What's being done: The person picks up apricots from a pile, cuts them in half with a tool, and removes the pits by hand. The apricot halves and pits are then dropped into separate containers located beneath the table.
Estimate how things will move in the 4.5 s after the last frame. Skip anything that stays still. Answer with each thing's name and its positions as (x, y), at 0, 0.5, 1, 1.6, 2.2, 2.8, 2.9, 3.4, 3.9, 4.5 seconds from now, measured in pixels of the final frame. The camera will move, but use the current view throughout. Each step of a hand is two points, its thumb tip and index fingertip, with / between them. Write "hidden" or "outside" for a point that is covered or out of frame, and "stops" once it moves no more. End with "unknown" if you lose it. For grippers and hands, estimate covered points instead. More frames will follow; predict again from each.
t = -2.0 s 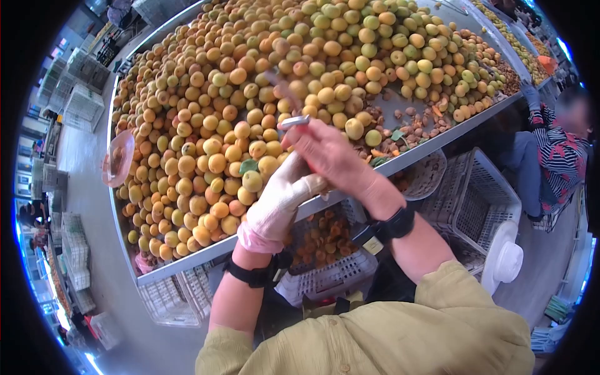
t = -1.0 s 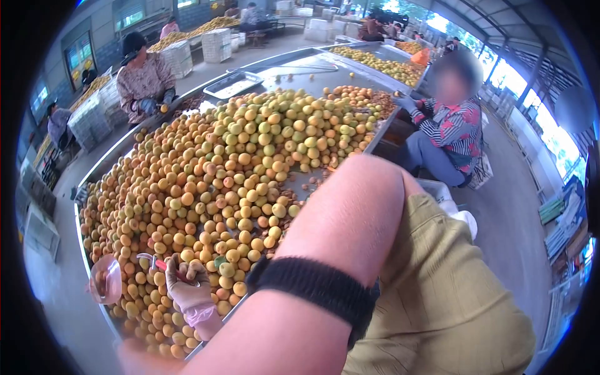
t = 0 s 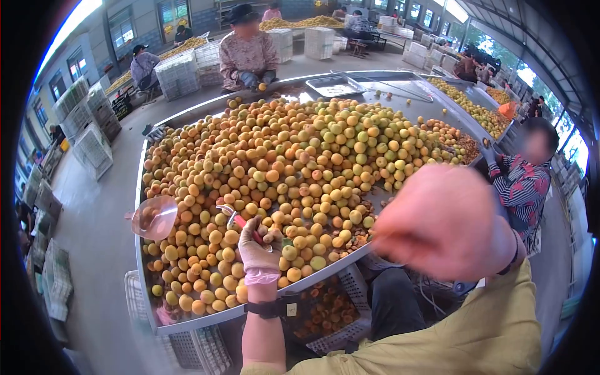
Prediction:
curved knife with red handle: (235, 218) (246, 217) (251, 213) (254, 213) (213, 222) (181, 248) (179, 252) (175, 253) stops
left hand: (252, 219)/(258, 219) (261, 219)/(266, 219) (264, 217)/(270, 216) (272, 215)/(276, 215) (224, 220)/(231, 215) (182, 239)/(188, 232) (177, 242)/(184, 235) (173, 245)/(178, 238) (168, 248)/(174, 242) (168, 249)/(174, 241)
right hand: (385, 242)/(393, 237) (530, 208)/(533, 223) (532, 239)/(527, 247) (477, 219)/(470, 225) (321, 190)/(326, 173) (281, 278)/(268, 260) (287, 267)/(278, 254) (337, 201)/(334, 195) (302, 235)/(292, 221) (271, 278)/(257, 263)

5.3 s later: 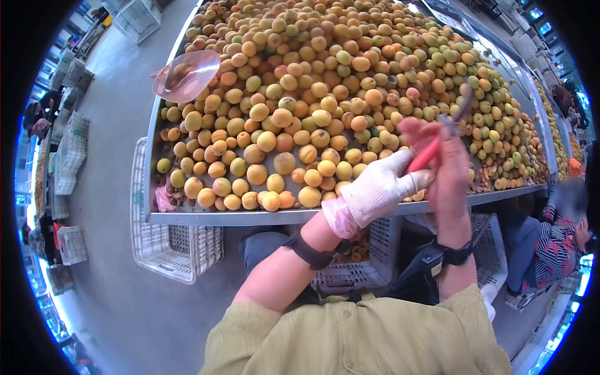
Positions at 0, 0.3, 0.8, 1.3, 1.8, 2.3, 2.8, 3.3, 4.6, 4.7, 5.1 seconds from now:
curved knife with red handle: (444, 133) (461, 138) (439, 152) (460, 152) (434, 146) (414, 146) (403, 152) (393, 148) (400, 149) stops
yellow-orange apricot: hidden hidden hidden hidden (400, 124) (386, 123) (394, 128) (397, 128) (394, 141) (393, 141) (388, 138)
left hand: (425, 171)/(420, 168) (312, 133)/(298, 124) (295, 156)/(283, 138) (310, 159)/(302, 139) (408, 129)/(394, 102) (398, 137)/(383, 110) (400, 131)/(392, 116) (397, 129)/(395, 118) (409, 149)/(393, 126) (407, 148)/(392, 126) (399, 141)/(385, 126)
right hand: (448, 127)/(426, 122) (452, 135)/(448, 127) (432, 156)/(437, 150) (454, 158)/(454, 150) (431, 153)/(428, 158) (411, 154)/(411, 148) (394, 158)/(396, 153) (394, 154)/(384, 155) (399, 158)/(395, 169) stops

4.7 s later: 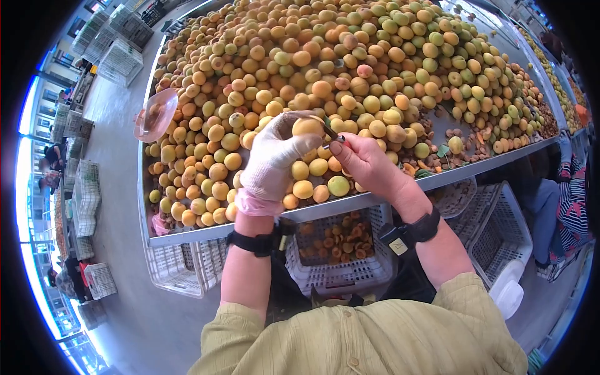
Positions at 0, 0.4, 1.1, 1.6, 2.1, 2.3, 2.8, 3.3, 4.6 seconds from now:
curved knife with red handle: (334, 135) (333, 135) (327, 138) (346, 125) (343, 115) (335, 111) (363, 107) (358, 109) (416, 102)
yellow-orange apricot: (307, 129) (305, 128) (311, 123) (335, 132) (315, 120) (315, 125) (315, 136) (317, 140) (356, 165)
left hand: (313, 133)/(313, 113) (310, 128)/(307, 115) (297, 119)/(321, 115) (313, 124)/(323, 114) (314, 119)/(320, 123) (344, 131)/(339, 135) (274, 117)/(306, 117) (310, 123)/(317, 118) (340, 134)/(351, 145)
right hand: (327, 148)/(336, 160) (330, 147)/(339, 159) (321, 151)/(327, 158) (329, 142)/(348, 125) (332, 124)/(322, 132) (339, 115)/(317, 128) (339, 128)/(332, 121) (334, 128)/(341, 121) (403, 89)/(389, 122)

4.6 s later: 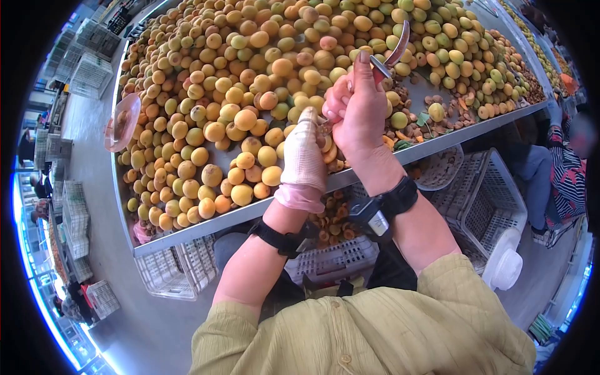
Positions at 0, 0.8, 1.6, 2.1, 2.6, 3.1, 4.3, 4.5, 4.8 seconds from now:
curved knife with red handle: (382, 64) (294, 103) (360, 59) (372, 54) (315, 77) (296, 106) (288, 110) (296, 111) (302, 107)
yellow-orange apricot: (325, 143) (296, 122) (331, 183) hidden hidden hidden hidden hidden hidden
orange apricot with red blush: (246, 119) (246, 119) (246, 119) (244, 120) (257, 107) (238, 102) (256, 99) (264, 108) (260, 99)
left hand: (303, 112)/(317, 122) (272, 97)/(297, 98) (344, 151)/(348, 163) (257, 125)/(244, 112) (237, 107)/(253, 89) (234, 107)/(238, 83) (229, 103)/(261, 83) (254, 105)/(267, 88) (243, 99)/(259, 81)
right hand: (364, 51)/(353, 90) (293, 125)/(298, 109) (343, 68)/(354, 77) (353, 64)/(364, 72) (312, 87)/(318, 101) (295, 119)/(313, 127) (279, 126)/(297, 136) (289, 128)/(306, 137) (299, 126)/(312, 135)

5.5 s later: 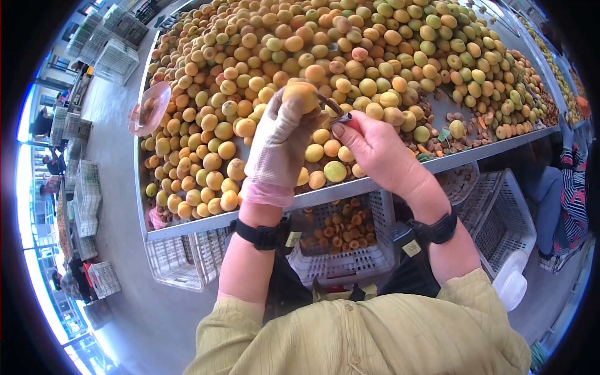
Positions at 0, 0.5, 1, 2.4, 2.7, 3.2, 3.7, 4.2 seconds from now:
curved knife with red handle: (338, 112) (323, 119) (330, 112) (415, 78) (346, 85) (404, 69) (379, 80) (325, 112)
orange apricot with red blush: (300, 97) (298, 94) (326, 129) (343, 141) (325, 129) (367, 227) hidden hidden
yellow apricot: (246, 128) (246, 128) (246, 128) (246, 128) (246, 128) (246, 128) (251, 132) (262, 101)
left hand: (289, 95)/(306, 82) (286, 94)/(310, 86) (324, 118)/(333, 107) (327, 106)/(350, 127) (301, 98)/(335, 115) (374, 175)/(375, 164) (261, 137)/(255, 121) (264, 108)/(258, 80)
right hand: (335, 128)/(343, 136) (320, 135)/(330, 135) (315, 150)/(325, 103) (400, 66)/(383, 97) (331, 105)/(339, 102) (391, 83)/(404, 70) (366, 96)/(378, 88) (321, 125)/(336, 135)

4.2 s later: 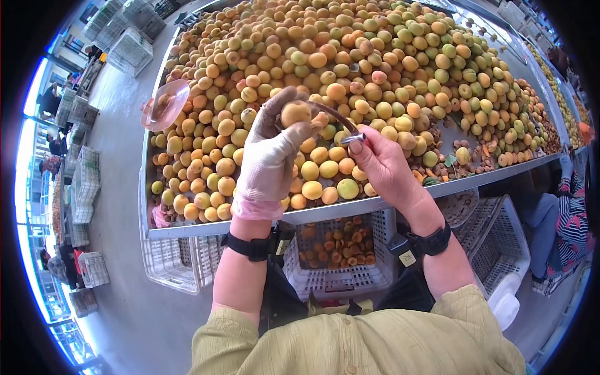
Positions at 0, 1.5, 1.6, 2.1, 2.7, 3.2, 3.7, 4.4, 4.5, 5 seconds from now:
curved knife with red handle: (352, 132) (346, 140) (339, 138) (355, 135) (345, 137) (344, 135) (345, 140) (379, 112) (377, 113) (352, 122)
yellow apricot: (295, 114) (323, 121) (321, 120) (325, 119) (330, 119) (333, 117) (325, 114) (365, 123) (368, 126) (359, 138)
left hand: (298, 121)/(292, 93) (322, 123)/(327, 107) (308, 118)/(326, 110) (322, 115)/(327, 103) (332, 121)/(338, 112) (327, 115)/(340, 112) (316, 110)/(326, 108) (367, 126)/(363, 114) (367, 126)/(366, 113) (336, 120)/(346, 137)
right hand: (348, 144)/(358, 154) (340, 153)/(350, 155) (336, 152)/(344, 151) (350, 149)/(358, 153) (340, 151)/(343, 154) (338, 150)/(346, 152) (338, 158)/(347, 155) (370, 123)/(366, 125) (369, 125)/(369, 129) (346, 134)/(339, 137)

